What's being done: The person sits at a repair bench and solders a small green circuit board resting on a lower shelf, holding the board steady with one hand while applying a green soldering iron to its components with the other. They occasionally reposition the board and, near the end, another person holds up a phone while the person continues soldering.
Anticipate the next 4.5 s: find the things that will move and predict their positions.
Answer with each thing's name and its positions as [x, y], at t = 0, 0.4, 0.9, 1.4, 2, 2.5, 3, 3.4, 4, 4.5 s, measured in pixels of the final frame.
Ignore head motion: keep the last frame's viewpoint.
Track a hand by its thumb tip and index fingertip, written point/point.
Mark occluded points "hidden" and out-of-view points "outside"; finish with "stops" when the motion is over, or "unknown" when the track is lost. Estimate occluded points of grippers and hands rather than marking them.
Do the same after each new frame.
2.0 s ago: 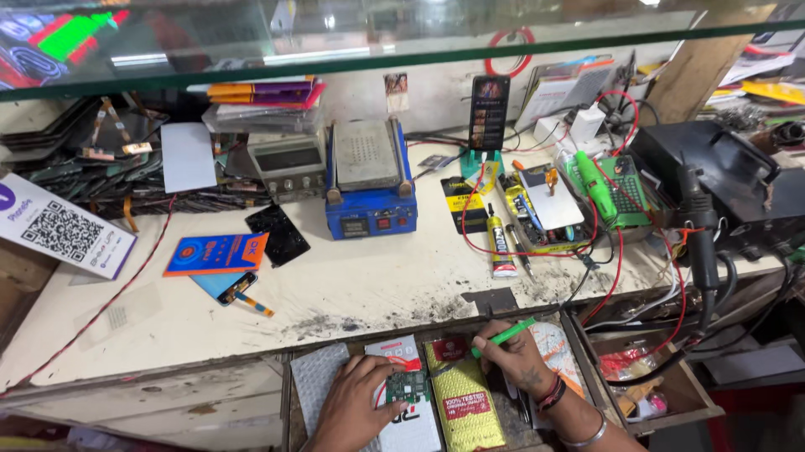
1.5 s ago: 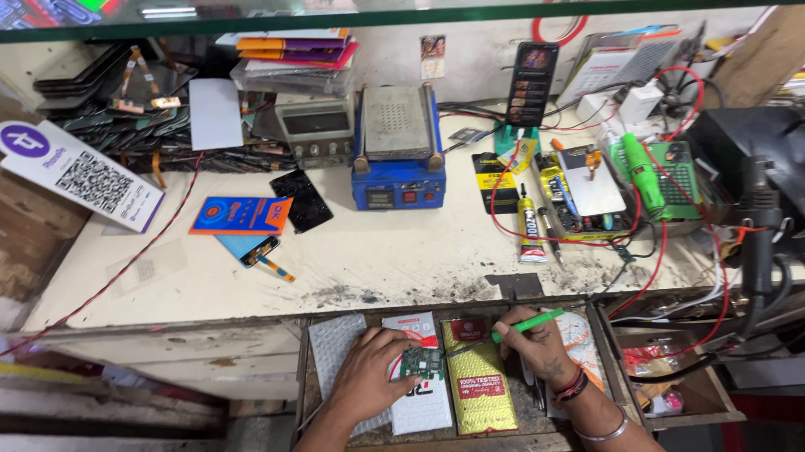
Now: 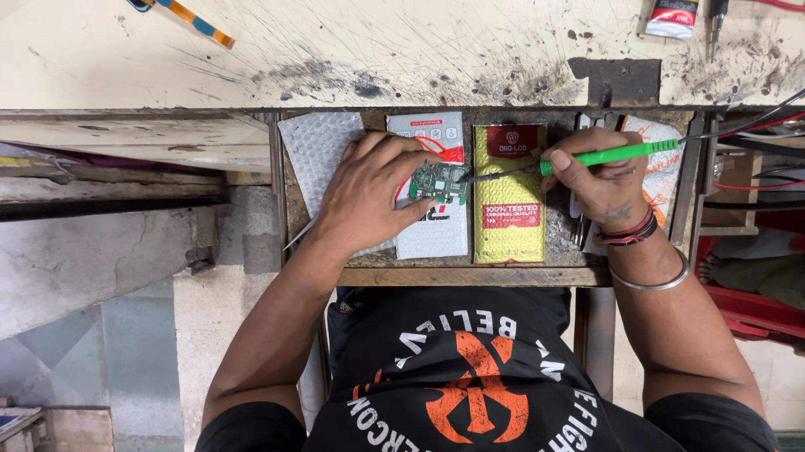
green soldering iron: [582, 159] [581, 157] [579, 158] [579, 156] [579, 147] [583, 113] [585, 112] [588, 110] [574, 122] [565, 127]
small green circuit board: [439, 183] [439, 183] [440, 183] [439, 181] [439, 180] [444, 156] [444, 155] [445, 154] [439, 163] [436, 166]
left hand: [426, 208]/[433, 159] [429, 208]/[433, 160] [428, 208]/[433, 160] [427, 207]/[435, 160] [428, 203]/[435, 159] [437, 183]/[438, 136] [437, 182]/[438, 134] [437, 181]/[438, 133] [428, 188]/[432, 146] [425, 188]/[433, 138]
right hand: [557, 154]/[555, 158] [557, 152]/[557, 155] [554, 155]/[552, 157] [552, 154]/[549, 157] [554, 146]/[552, 149] [562, 105]/[558, 113] [560, 102]/[557, 112] [560, 101]/[557, 111] [544, 121]/[543, 127] [538, 124]/[536, 134]

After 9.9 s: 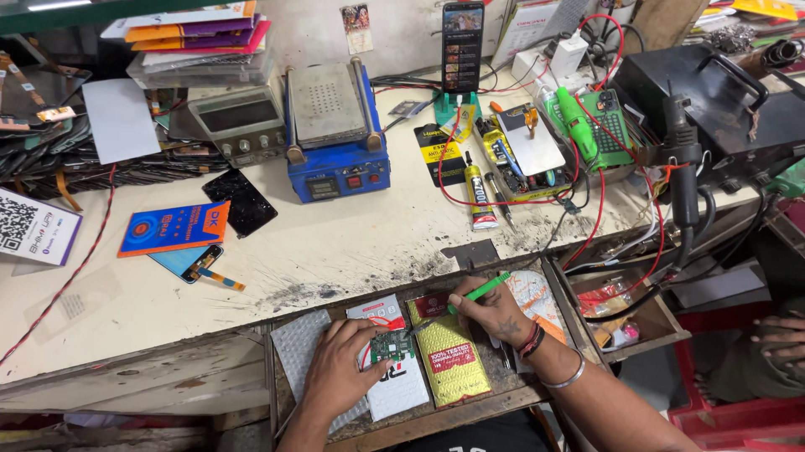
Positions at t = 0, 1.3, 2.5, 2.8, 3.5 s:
left hand: [388, 368]/[383, 328] [351, 370]/[348, 362] outside outside outside
right hand: [453, 299]/[457, 307] [462, 287]/[462, 290] stops

